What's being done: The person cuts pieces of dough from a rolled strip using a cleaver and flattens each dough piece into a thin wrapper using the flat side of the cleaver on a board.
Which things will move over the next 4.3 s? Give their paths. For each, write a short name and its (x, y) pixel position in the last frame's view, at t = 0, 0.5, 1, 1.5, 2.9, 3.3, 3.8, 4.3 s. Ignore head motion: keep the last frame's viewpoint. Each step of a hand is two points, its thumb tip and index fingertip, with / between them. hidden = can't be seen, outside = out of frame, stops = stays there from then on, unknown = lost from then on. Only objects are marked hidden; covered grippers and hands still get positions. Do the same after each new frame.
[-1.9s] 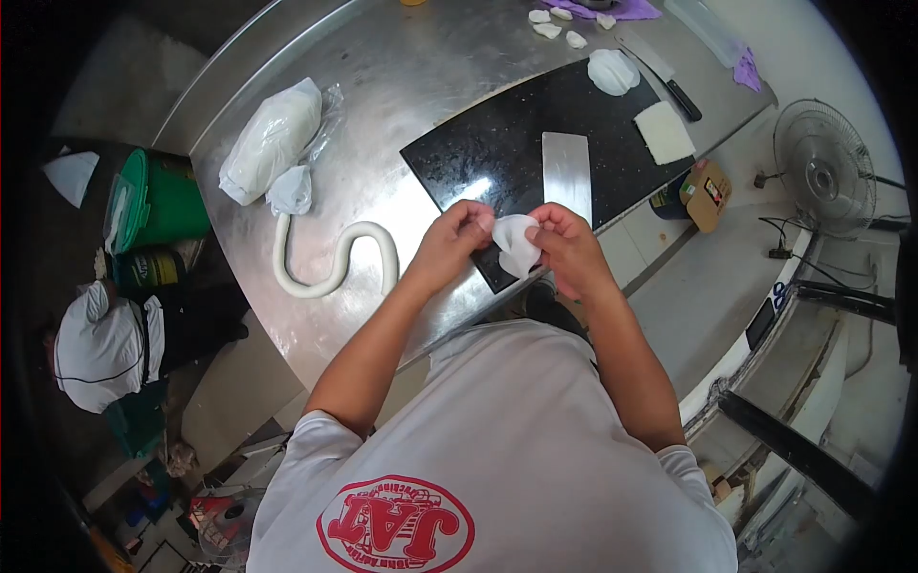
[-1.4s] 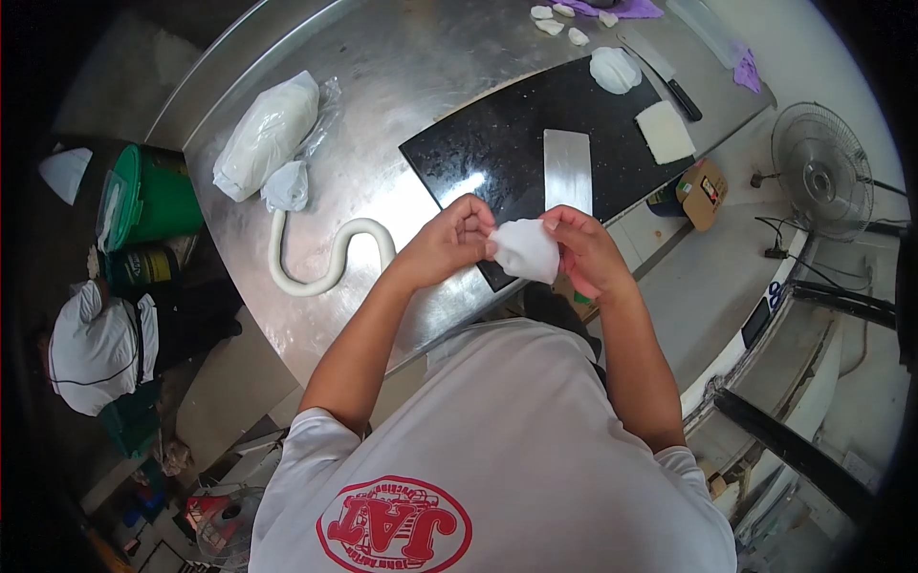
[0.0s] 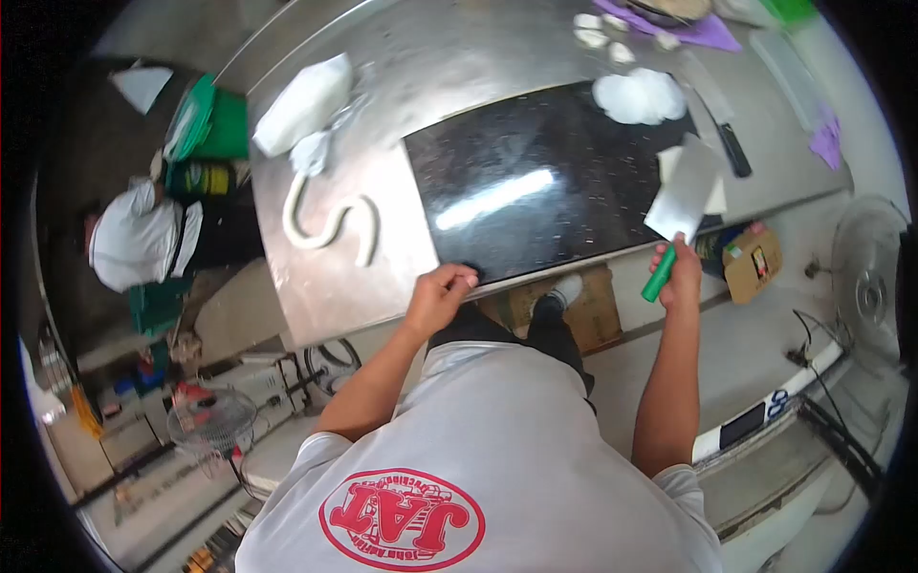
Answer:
green-handled cleaver: (683, 193) (395, 277) (380, 303) (700, 281) (525, 260) (541, 253) (551, 251) (559, 259)
rolled dough strip: (328, 231) (316, 240) (301, 224) stops
left hand: (470, 279)/(468, 278) (361, 273)/(351, 267) (343, 268)/(341, 273) (536, 262)/(548, 217) (548, 257)/(585, 230) (565, 249)/(597, 220) (572, 246)/(604, 215) (582, 260)/(615, 227)
right hand: (678, 233)/(669, 238) (437, 324)/(439, 320) (428, 342)/(433, 334) (673, 327)/(663, 326) (512, 291)/(546, 283) (530, 292)/(563, 278) (539, 285)/(575, 272) (550, 292)/(582, 277)

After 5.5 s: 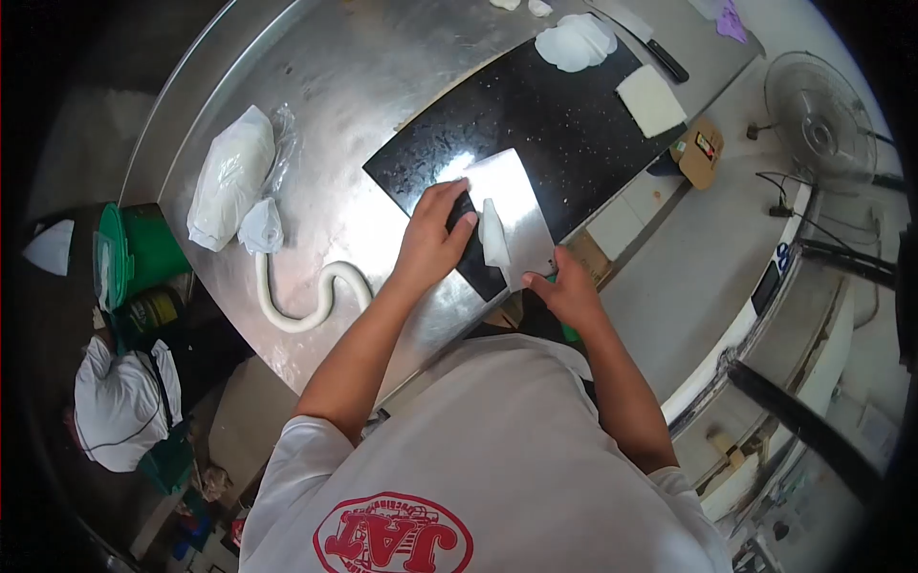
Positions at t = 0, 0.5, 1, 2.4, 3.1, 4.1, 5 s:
green-handled cleaver: (515, 218) (569, 184) (588, 197) (591, 195) (712, 163) (377, 349) (660, 119)
rolled dough strip: (314, 319) (314, 319) (314, 319) (314, 319) (314, 319) (300, 345) (307, 276)
thin white dough wrapper: (492, 235) (542, 207) (630, 155) (626, 141) (557, 48) stops
left hand: (477, 219)/(474, 184) (538, 209)/(544, 198) (633, 149)/(630, 140) (636, 138)/(630, 132) (511, 163)/(504, 158) (374, 329)/(362, 330) (570, 229)/(565, 181)
right hand: (524, 278)/(544, 261) (583, 239)/(597, 226) (598, 223)/(597, 220) (628, 204)/(633, 194) (701, 212)/(685, 219) (446, 344)/(443, 340) (667, 144)/(656, 151)

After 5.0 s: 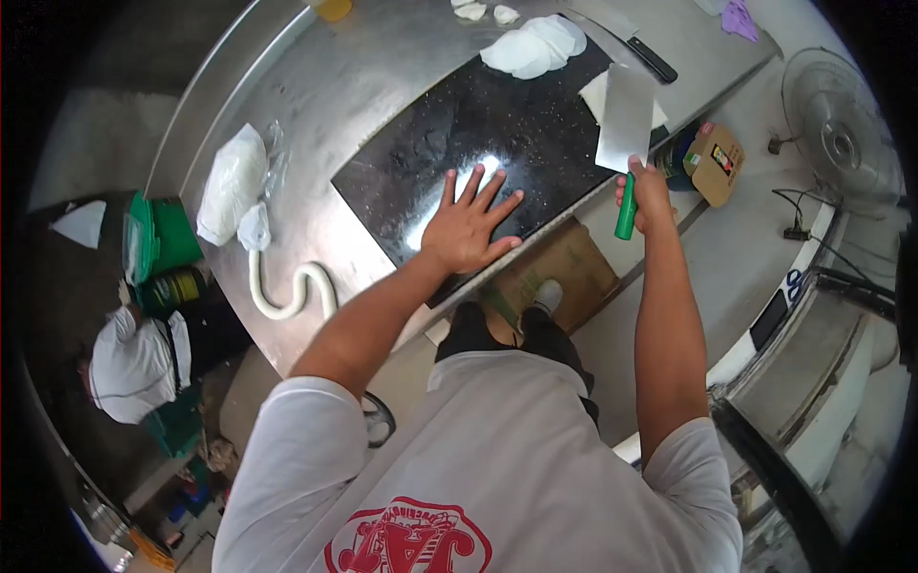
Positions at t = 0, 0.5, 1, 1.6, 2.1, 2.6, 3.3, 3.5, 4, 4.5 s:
green-handled cleaver: (625, 122) (480, 271) (501, 255) (508, 231) (512, 232) (511, 246) (486, 228) (449, 249) (472, 260) (559, 209)
thin white dough wrapper: hidden hidden (458, 246) (458, 246) (458, 246) (458, 246) (454, 249) (427, 268) (466, 244) (519, 55)
left hand: (518, 242)/(517, 192) (505, 255)/(525, 213) (508, 260)/(537, 223) (524, 217)/(544, 178) (530, 220)/(550, 180) (537, 228)/(554, 182) (467, 205)/(470, 162) (436, 246)/(445, 219) (468, 245)/(486, 233) (502, 53)/(492, 41)
right hand: (640, 151)/(630, 159) (497, 286)/(511, 287) (499, 287)/(533, 270) (511, 267)/(541, 244) (513, 271)/(541, 244) (514, 276)/(535, 252) (473, 282)/(505, 269) (452, 297)/(478, 285) (485, 285)/(504, 266) (581, 267)/(596, 255)

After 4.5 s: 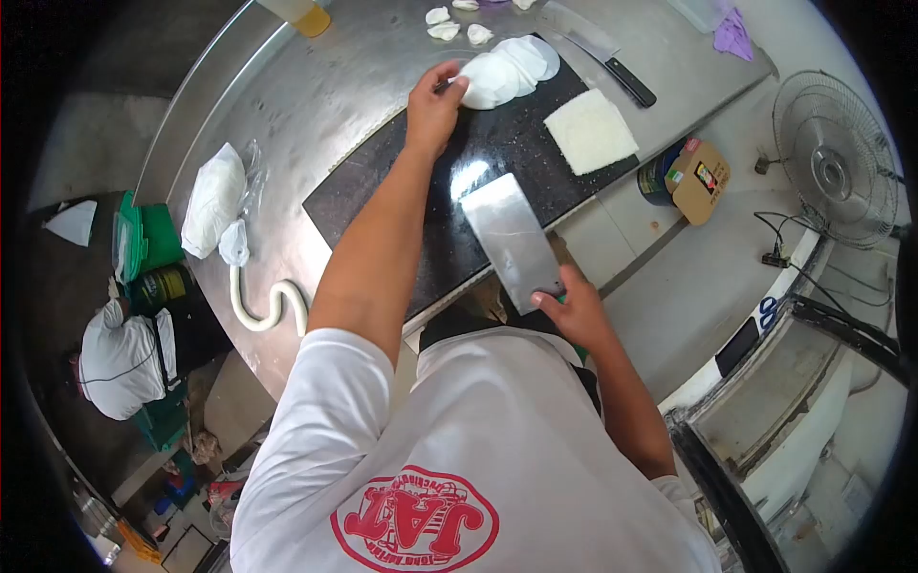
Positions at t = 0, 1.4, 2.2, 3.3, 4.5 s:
green-handled cleaver: (512, 244) (349, 346) (576, 176) (447, 311) (474, 272)
left hand: (466, 81)/(459, 66) (286, 327)/(287, 325) (474, 259)/(472, 212) (461, 307)/(491, 272) (491, 260)/(510, 218)
right hand: (533, 298)/(552, 286) (391, 370)/(395, 358) (575, 216)/(572, 225) (453, 335)/(481, 309) (476, 297)/(501, 273)

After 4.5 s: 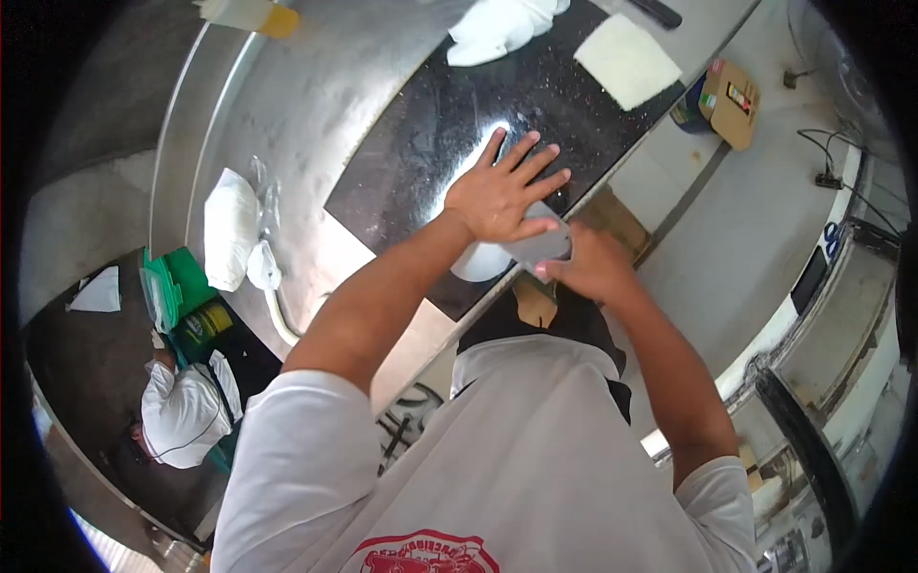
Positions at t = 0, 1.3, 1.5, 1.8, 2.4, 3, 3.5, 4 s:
green-handled cleaver: (535, 242) (478, 241) (476, 241) (478, 236) (470, 293) (586, 203) (637, 161) (632, 148)
thin white dough wrapper: (480, 262) (476, 265) (476, 266) (472, 268) (463, 257) outside (484, 32) (491, 36)
left hand: (553, 225)/(563, 172) (467, 249)/(474, 222) (467, 245)/(470, 228) (466, 249)/(469, 240) (470, 239)/(481, 228) outside (464, 23)/(461, 17) (493, 64)/(494, 43)
right hand: (544, 270)/(564, 237) (491, 288)/(519, 273) (490, 288)/(521, 276) (491, 288)/(520, 269) (502, 320)/(524, 300) (619, 261)/(637, 249) (661, 219)/(667, 211) (652, 207)/(656, 203)

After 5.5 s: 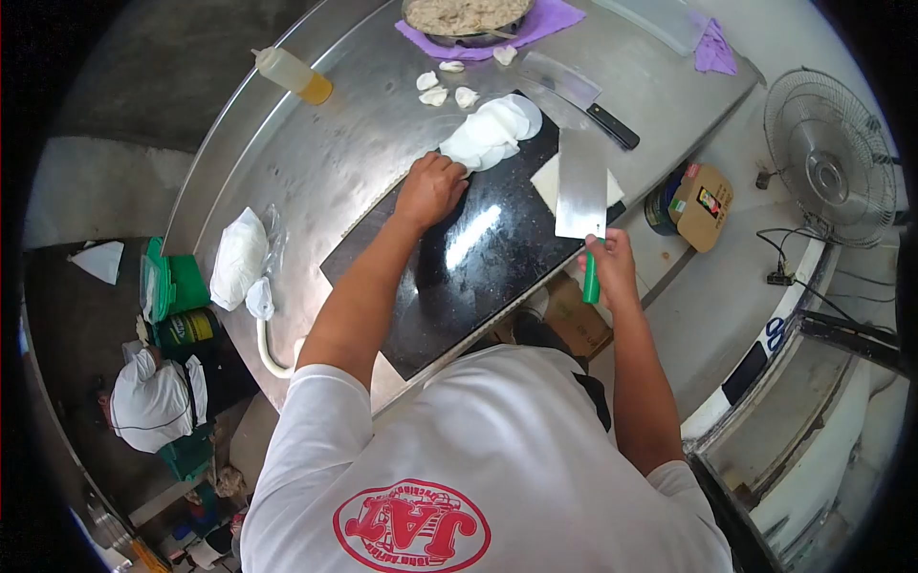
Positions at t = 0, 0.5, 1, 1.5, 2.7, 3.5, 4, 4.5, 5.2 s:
green-handled cleaver: (582, 186) (583, 172) (581, 173) (581, 173) (581, 173) (588, 176) (562, 210) (323, 415) (480, 375)
thin white dough wrapper: (459, 156) (457, 155) (429, 143) (454, 278) (376, 345) (456, 151) stops
left hand: (463, 185)/(462, 174) (463, 185)/(456, 178) (429, 142)/(418, 139) (439, 270)/(434, 240) (364, 334)/(358, 313) (453, 271)/(445, 255) (333, 381)/(320, 384) (330, 398)/(322, 396) (424, 350)/(419, 321)
right hand: (585, 238)/(592, 234) (583, 243)/(599, 227) (599, 258)/(612, 242) (473, 286)/(457, 255) (418, 340)/(415, 326) (601, 234)/(601, 242) (576, 255)/(570, 272) (363, 429)/(362, 422) (511, 412)/(524, 407)

